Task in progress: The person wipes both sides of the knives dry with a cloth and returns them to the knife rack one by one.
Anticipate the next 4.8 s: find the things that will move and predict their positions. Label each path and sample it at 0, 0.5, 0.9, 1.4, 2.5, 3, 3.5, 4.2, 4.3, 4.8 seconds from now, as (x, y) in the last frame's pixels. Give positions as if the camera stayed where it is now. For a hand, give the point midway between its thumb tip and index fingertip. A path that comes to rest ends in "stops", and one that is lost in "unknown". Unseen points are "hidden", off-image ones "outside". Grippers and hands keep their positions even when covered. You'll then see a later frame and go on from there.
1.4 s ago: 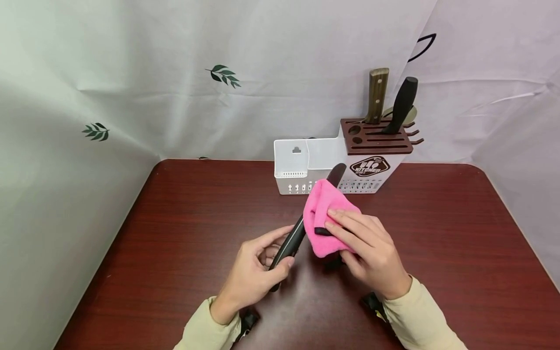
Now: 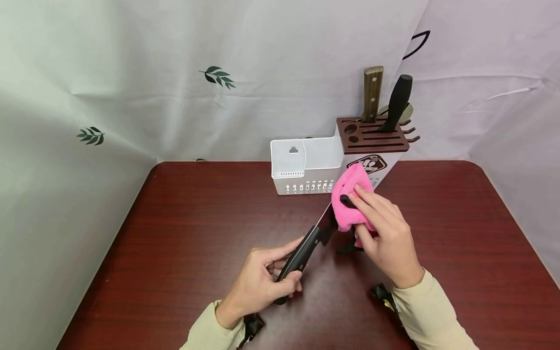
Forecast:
black-handled cleaver: (318, 229) (317, 229) (313, 224) (310, 219) (311, 222) (317, 225) (320, 227) (311, 218) (310, 216) (307, 213)
pink cloth: (353, 197) (359, 195) (355, 200) (347, 208) (336, 215) (347, 204) (363, 195) (348, 207) (344, 212) (348, 214)
left hand: (301, 261) (299, 259) (294, 256) (292, 252) (296, 253) (301, 258) (304, 260) (295, 251) (293, 250) (292, 246)
right hand: (354, 207) (359, 203) (354, 209) (343, 220) (334, 231) (349, 217) (366, 202) (346, 216) (341, 222) (351, 223)

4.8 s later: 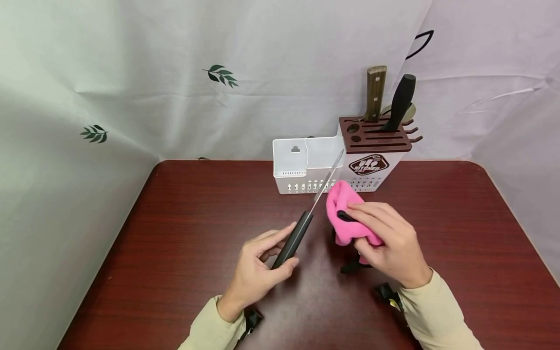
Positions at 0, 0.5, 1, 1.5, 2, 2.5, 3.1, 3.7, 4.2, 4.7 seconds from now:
black-handled cleaver: (310, 212) (314, 215) (317, 223) (319, 236) stops
pink cloth: (350, 214) (366, 204) (348, 216) (335, 228) (336, 227) (340, 222) (360, 208) (363, 210) (356, 220) (345, 227)
left hand: (294, 245) (301, 249) (302, 251) (304, 257) stops
right hand: (354, 222) (371, 217) (351, 230) (332, 238) (328, 235) (338, 227) (361, 213) (364, 219) (355, 227) (343, 236)

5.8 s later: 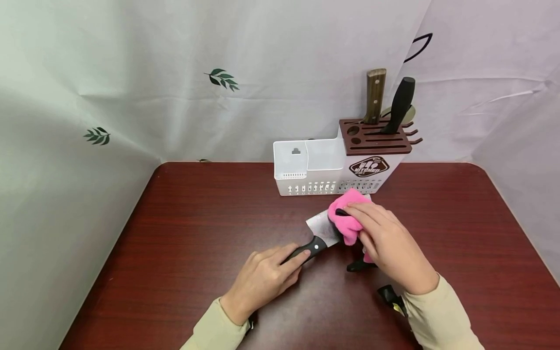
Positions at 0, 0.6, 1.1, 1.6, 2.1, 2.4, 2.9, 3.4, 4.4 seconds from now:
black-handled cleaver: (321, 240) (316, 237) (311, 229) (311, 227) (308, 225) (302, 223) (292, 191) (302, 147) (336, 130)
pink cloth: (351, 216) (364, 208) (356, 216) (343, 225) (351, 229) (368, 222) (411, 207) (433, 190) (423, 186)
left hand: (300, 261) (294, 258) (289, 252) (285, 248) (277, 247) (268, 244) (243, 207) (249, 152) (297, 117)
right hand: (352, 220) (364, 216) (355, 224) (341, 237) (352, 238) (371, 230) (414, 211) (440, 197) (423, 187)

